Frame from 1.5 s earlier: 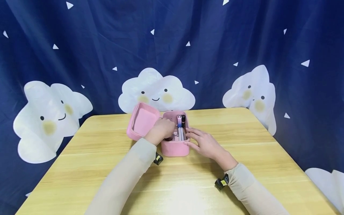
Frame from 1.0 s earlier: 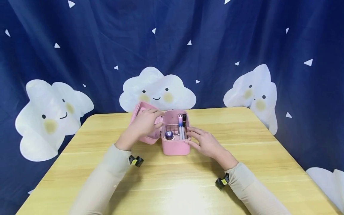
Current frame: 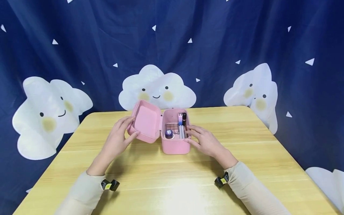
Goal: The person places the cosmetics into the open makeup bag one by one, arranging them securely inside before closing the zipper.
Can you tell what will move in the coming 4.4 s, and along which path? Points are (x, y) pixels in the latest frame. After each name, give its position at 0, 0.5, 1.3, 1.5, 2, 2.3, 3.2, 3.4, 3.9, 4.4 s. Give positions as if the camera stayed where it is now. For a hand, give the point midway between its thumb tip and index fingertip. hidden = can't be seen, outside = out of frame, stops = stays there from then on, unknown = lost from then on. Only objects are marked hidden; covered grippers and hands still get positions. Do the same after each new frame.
pink makeup case with silver handle: (168, 130) (168, 130) (174, 127) (174, 128) (174, 126) (174, 126) stops
left hand: (135, 126) (140, 121) (168, 115) (176, 116) (188, 125) (191, 128) (174, 130) (164, 128) (156, 132) (158, 134)
right hand: (185, 137) (185, 136) (185, 137) (185, 136) (186, 137) (187, 137) (192, 127) (188, 130) (182, 131) (180, 131)

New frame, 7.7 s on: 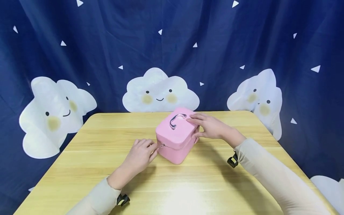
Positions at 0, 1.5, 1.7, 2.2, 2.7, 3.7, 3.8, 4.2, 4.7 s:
pink makeup case with silver handle: (177, 136) (180, 144) stops
left hand: (157, 150) (148, 142) (149, 143) (149, 148) (152, 156) (184, 162) (186, 162) (186, 161) (183, 161)
right hand: (190, 129) (188, 150) (187, 149) (187, 148) (187, 148) (187, 148) (187, 148) (196, 138) (202, 138)

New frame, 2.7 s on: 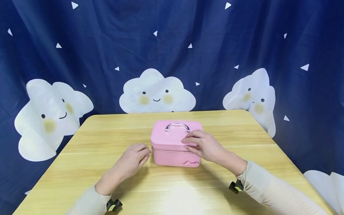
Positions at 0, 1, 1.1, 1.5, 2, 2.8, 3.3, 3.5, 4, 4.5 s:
pink makeup case with silver handle: (177, 143) (177, 143) (177, 143) (178, 143) (177, 143) (175, 143) (172, 142) (171, 142) (166, 140) (160, 136)
left hand: (149, 156) (181, 160) (183, 161) (183, 159) (180, 159) (169, 158) (157, 155) (153, 152) (146, 145) (141, 138)
right hand: (183, 147) (183, 147) (183, 147) (192, 137) (198, 137) (194, 142) (186, 145) (182, 146) (173, 144) (161, 142)

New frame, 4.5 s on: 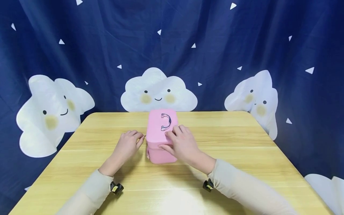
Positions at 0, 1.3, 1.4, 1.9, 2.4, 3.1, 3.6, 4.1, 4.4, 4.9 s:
pink makeup case with silver handle: (162, 136) (162, 136) (162, 136) (162, 136) (163, 135) (162, 135) (163, 135) (170, 136) (173, 137) (175, 138)
left hand: (142, 138) (142, 149) (142, 151) (151, 157) (168, 155) (165, 156) (158, 155) (149, 150) (147, 147) (146, 141)
right hand: (163, 142) (163, 140) (163, 141) (163, 141) (164, 140) (168, 118) (172, 120) (183, 128) (185, 133) (184, 136)

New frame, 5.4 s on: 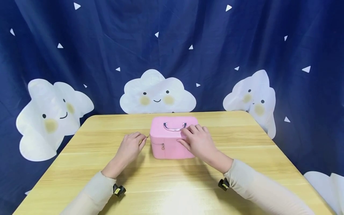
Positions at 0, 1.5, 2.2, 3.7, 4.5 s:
left hand: (145, 139) (157, 152) (138, 140) (136, 134) (149, 133)
right hand: (179, 138) (182, 138) (204, 130) (191, 142) (192, 137)

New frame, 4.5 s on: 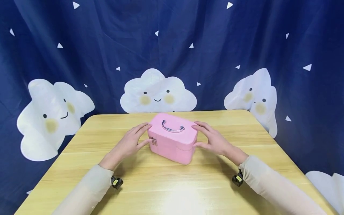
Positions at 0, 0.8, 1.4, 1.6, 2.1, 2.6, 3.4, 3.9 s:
pink makeup case with silver handle: (173, 138) (171, 144) (168, 144) (165, 144) (162, 143) (162, 142) (168, 136) (169, 133)
left hand: (150, 133) (167, 143) (171, 153) (165, 153) (157, 153) (167, 152) (152, 139) (149, 134)
right hand: (193, 137) (187, 150) (185, 142) (183, 136) (173, 131) (174, 132) (185, 133) (187, 133)

